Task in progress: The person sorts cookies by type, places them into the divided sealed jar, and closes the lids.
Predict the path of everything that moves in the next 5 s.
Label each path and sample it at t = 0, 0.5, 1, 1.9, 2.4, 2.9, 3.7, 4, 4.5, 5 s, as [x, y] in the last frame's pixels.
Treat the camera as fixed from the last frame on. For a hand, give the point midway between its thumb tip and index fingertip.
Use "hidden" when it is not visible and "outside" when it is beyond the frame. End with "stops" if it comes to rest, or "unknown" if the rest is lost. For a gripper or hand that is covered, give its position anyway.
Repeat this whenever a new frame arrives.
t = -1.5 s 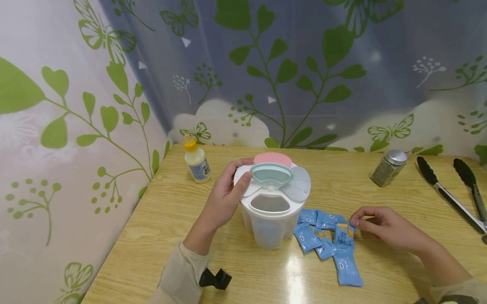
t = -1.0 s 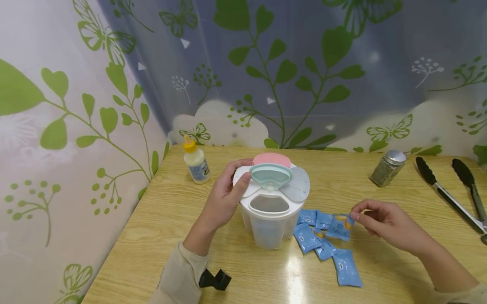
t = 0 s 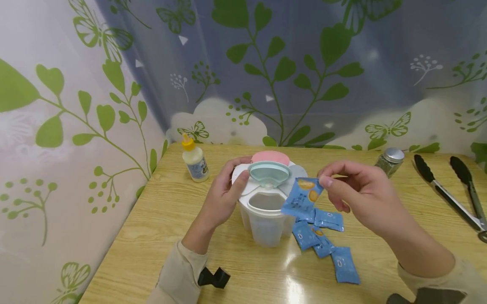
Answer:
blue cookie packet: [302, 198] [273, 190] hidden hidden hidden hidden hidden hidden hidden hidden
blue cookie packet: [329, 220] [329, 220] [329, 220] [329, 220] [329, 220] [328, 219] [334, 220] [334, 217] [332, 208] [312, 191]
right hand: [318, 182] [285, 179] [297, 190] [323, 206] [321, 212] [323, 211] [329, 212] [333, 210] [335, 204] [319, 191]

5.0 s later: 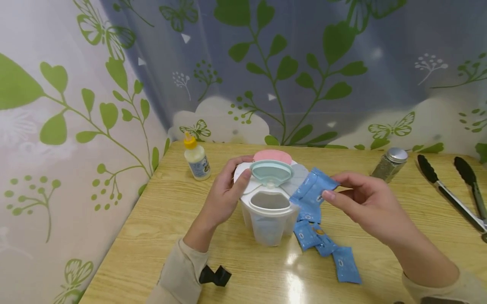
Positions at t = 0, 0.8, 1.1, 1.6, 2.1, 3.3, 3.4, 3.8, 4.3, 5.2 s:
blue cookie packet: [314, 190] [264, 204] [264, 204] [264, 204] [264, 204] [264, 204] [264, 204] [264, 204] [264, 204] hidden
blue cookie packet: [307, 236] [307, 236] [307, 236] [307, 236] [307, 236] [307, 231] [308, 229] [315, 222] [315, 211] [278, 194]
right hand: [321, 190] [289, 195] [302, 197] [323, 208] [317, 220] [308, 226] [309, 224] [318, 214] [318, 201] [280, 188]

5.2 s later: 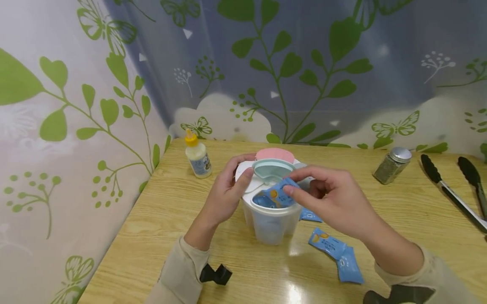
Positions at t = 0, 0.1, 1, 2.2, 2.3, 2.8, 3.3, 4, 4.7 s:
blue cookie packet: [280, 193] [277, 195] [270, 201] stops
blue cookie packet: [349, 265] [349, 265] [349, 265] [349, 265] [349, 269] [348, 267] [346, 257] [338, 237] [294, 185]
right hand: [283, 188] [281, 188] [317, 204] [346, 264] [346, 264] [339, 266] [341, 259] [340, 221] [309, 175]

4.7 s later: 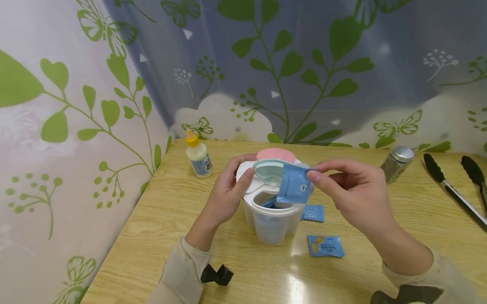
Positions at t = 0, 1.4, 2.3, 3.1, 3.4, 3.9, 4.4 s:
blue cookie packet: [295, 185] [278, 197] [278, 197] [278, 197] [278, 197] hidden hidden
blue cookie packet: [326, 246] [326, 246] [326, 246] [329, 222] [320, 208] [284, 188] [274, 197]
right hand: [310, 175] [326, 222] [321, 240] [331, 219] [325, 205] [293, 188] [287, 196]

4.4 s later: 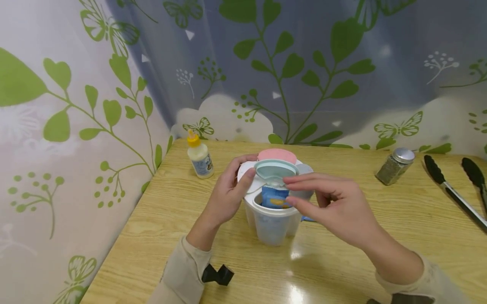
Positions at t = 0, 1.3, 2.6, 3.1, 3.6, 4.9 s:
blue cookie packet: [308, 219] [314, 214] [330, 208] [333, 202] [293, 190] hidden
mint green jar lid flap: [275, 171] [275, 171] [275, 171] [275, 171] [275, 171] [273, 196]
left hand: [256, 165] [255, 165] [255, 165] [255, 165] [256, 165] [261, 173]
right hand: [288, 196] [313, 207] [330, 205] [336, 196] [299, 190] [294, 177]

